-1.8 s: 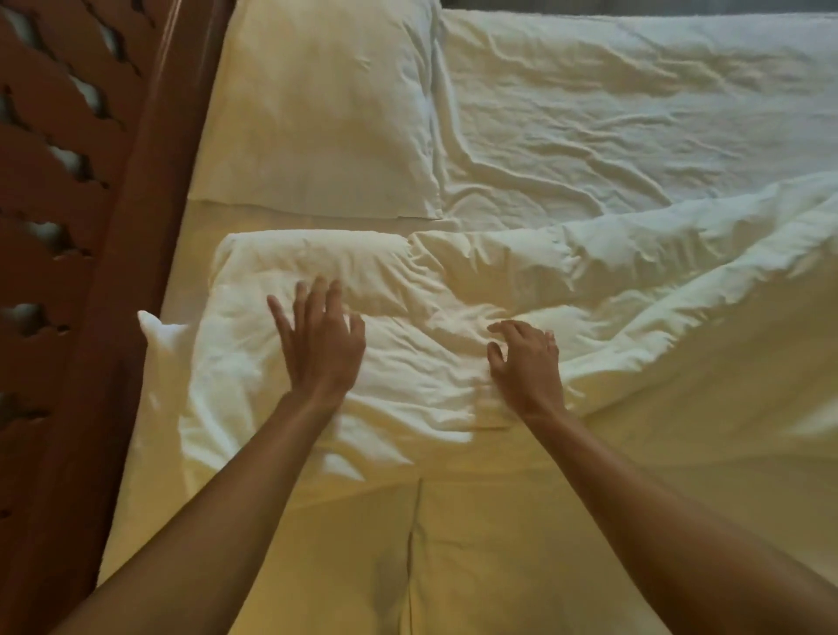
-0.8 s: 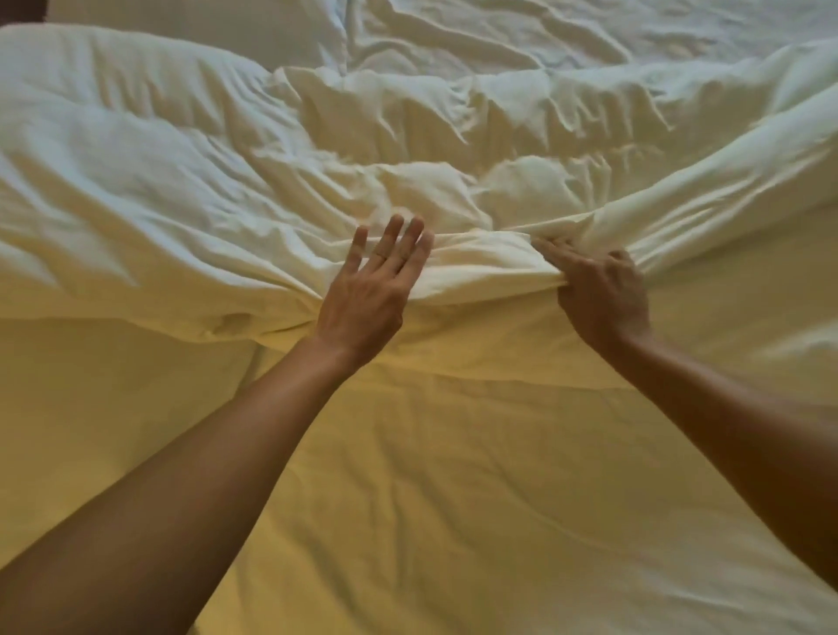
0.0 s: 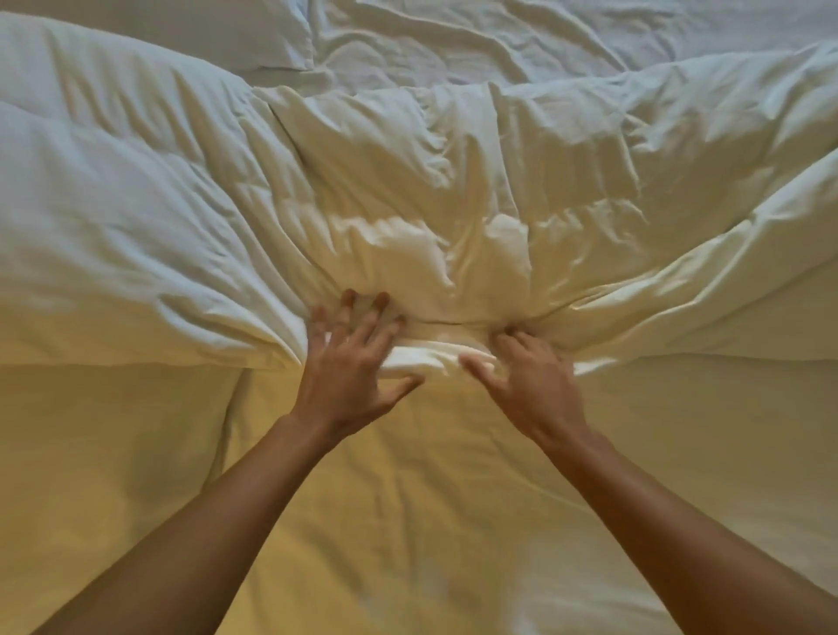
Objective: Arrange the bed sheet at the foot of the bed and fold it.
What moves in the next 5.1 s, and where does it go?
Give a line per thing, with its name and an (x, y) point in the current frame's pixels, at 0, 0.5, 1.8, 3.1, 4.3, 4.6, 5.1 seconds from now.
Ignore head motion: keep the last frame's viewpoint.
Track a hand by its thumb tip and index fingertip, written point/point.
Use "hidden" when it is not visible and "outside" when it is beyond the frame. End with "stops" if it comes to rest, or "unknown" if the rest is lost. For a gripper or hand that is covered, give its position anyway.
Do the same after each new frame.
white duvet: (458, 229) (447, 231) (663, 211) (807, 231) outside outside outside
left hand: (412, 376)/(397, 318) (353, 309)/(323, 261) (688, 307)/(655, 246) outside/(750, 337) outside outside outside
right hand: (466, 359)/(496, 338) (480, 323)/(506, 277) (787, 268)/(770, 227) outside outside outside outside

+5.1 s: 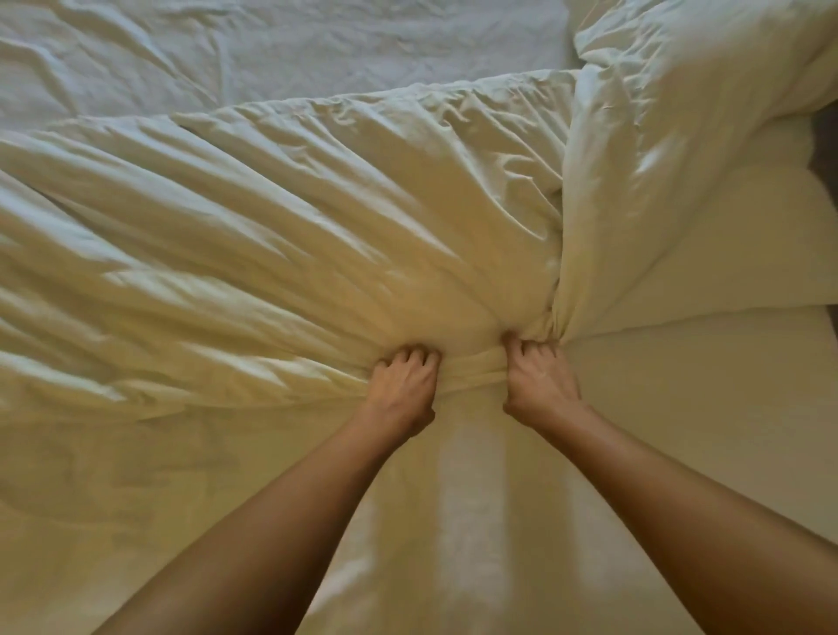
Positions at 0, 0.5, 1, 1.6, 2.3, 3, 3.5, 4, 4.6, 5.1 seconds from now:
white duvet: (393, 236) (428, 226) (501, 199) (515, 205) (568, 221) (630, 214) (775, 193) (706, 201) (818, 164) (728, 187)
left hand: (419, 398)/(430, 361) (503, 307)/(498, 307) (622, 205)/(564, 191) (681, 200)/(642, 173) (702, 321)/(710, 312) (768, 307)/(752, 300) outside outside outside outside
right hand: (515, 392)/(512, 334) (584, 283)/(569, 271) (673, 149)/(628, 125) (654, 140)/(594, 134) (764, 327)/(750, 293) (834, 306)/(815, 274) outside outside outside outside

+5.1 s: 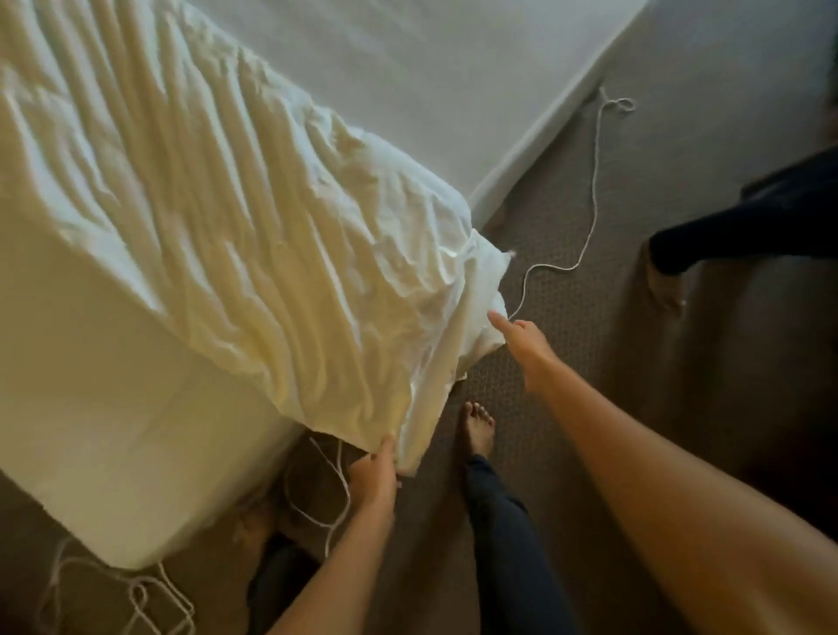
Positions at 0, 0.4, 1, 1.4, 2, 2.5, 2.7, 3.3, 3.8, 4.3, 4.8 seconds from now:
white duvet: (249, 223) (304, 271) (323, 279) (332, 282) (342, 291) (352, 287) (348, 284) (345, 276) (328, 261) (296, 237) (280, 226)
left hand: (388, 436)/(399, 464) (393, 392)/(427, 400) (377, 439)/(390, 417) (496, 304)/(493, 307) (486, 327)/(481, 318) (406, 411)/(416, 399) (374, 394)/(379, 386) (369, 456)/(370, 466) (391, 316)/(402, 317) (289, 304)/(254, 294) (243, 236)/(213, 225)
right hand: (490, 310)/(511, 324) (459, 281)/(463, 292) (517, 306)/(521, 276) (497, 295)/(497, 283) (491, 266)/(462, 288) (506, 263)/(472, 276) (465, 293)/(448, 300) (503, 262)/(518, 259) (415, 307)/(419, 314) (311, 270)/(290, 242) (240, 201)/(225, 166)

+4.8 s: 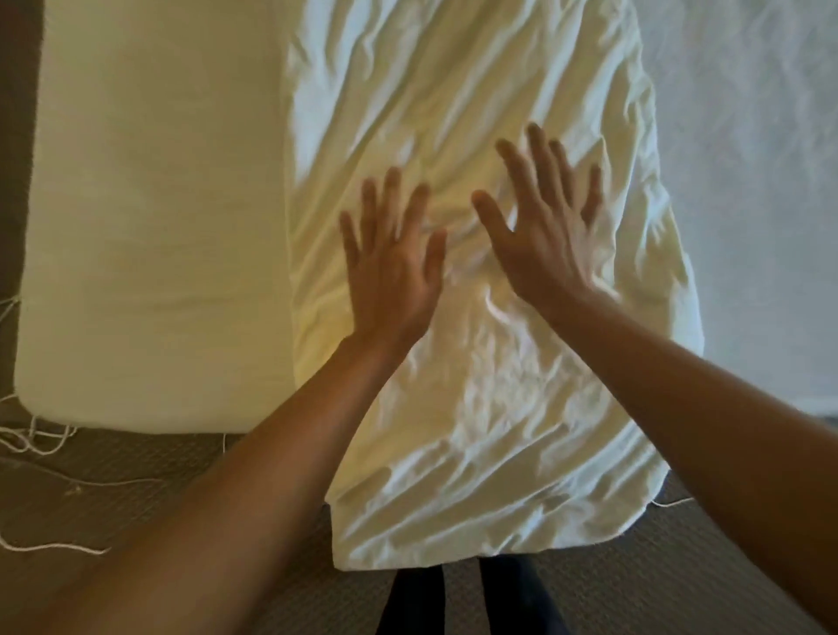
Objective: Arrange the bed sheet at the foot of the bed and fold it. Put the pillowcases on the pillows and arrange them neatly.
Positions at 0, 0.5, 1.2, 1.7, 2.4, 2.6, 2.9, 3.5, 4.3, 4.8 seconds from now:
white duvet: (471, 236) (476, 217) (440, 26) (440, 26) (440, 26) (440, 26) (440, 26) (440, 26) (440, 26) outside
left hand: (444, 231)/(425, 189) (373, 243)/(323, 224) (219, 389)/(228, 363) unknown
right hand: (480, 195)/(500, 145) (577, 181)/(611, 142) (312, 366)/(321, 307) unknown

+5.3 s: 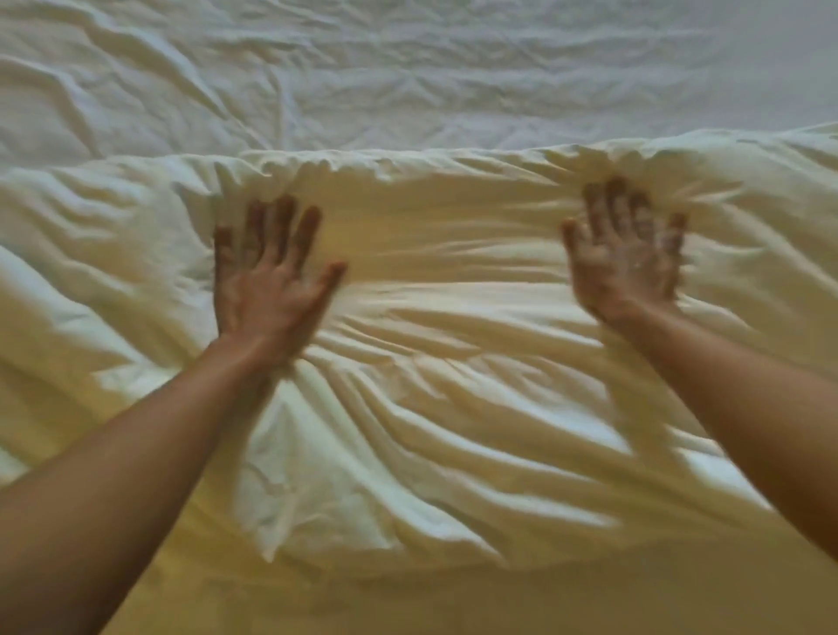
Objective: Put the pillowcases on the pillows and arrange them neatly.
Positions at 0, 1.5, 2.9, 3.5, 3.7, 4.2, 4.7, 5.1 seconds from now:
white duvet: (432, 347) (220, 331) (143, 351) (17, 340) (14, 339) (5, 363) (14, 391) outside
left hand: (335, 266)/(309, 214) outside outside outside outside outside outside outside
right hand: (577, 225)/(603, 188) outside/(36, 399) outside outside outside outside outside outside

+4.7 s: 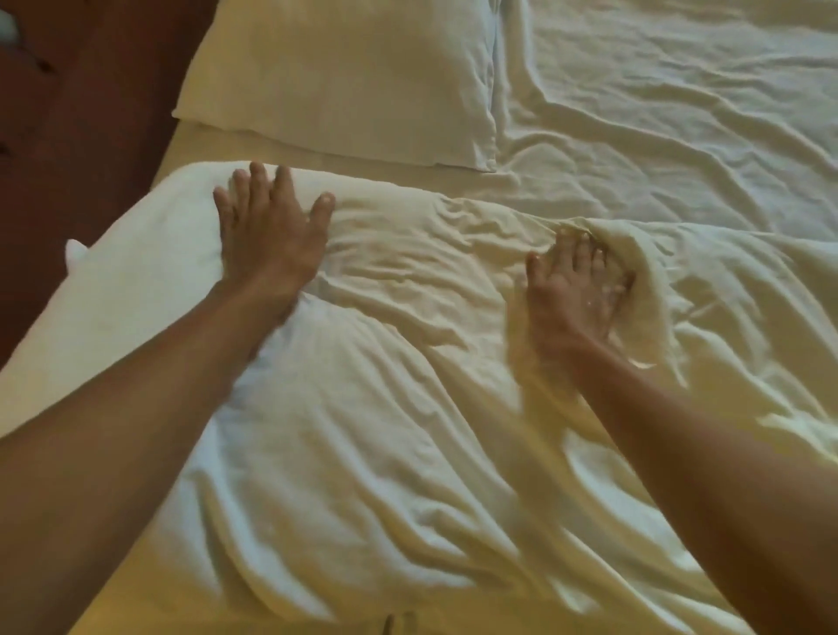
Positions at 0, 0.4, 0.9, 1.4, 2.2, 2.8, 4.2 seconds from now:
white duvet: (471, 406) (486, 399) (567, 458) (620, 482) (343, 368) (380, 393) outside
left hand: (324, 189)/(277, 162) (301, 295)/(276, 235) (313, 442)/(282, 358) (136, 366)/outside (218, 357)/(197, 385) (234, 368)/(195, 382) outside
right hand: (540, 256)/(570, 229) (507, 388)/(528, 337) (418, 525)/(439, 443) (468, 463)/(454, 388) (203, 290)/(173, 288) (236, 307)/(216, 291) outside

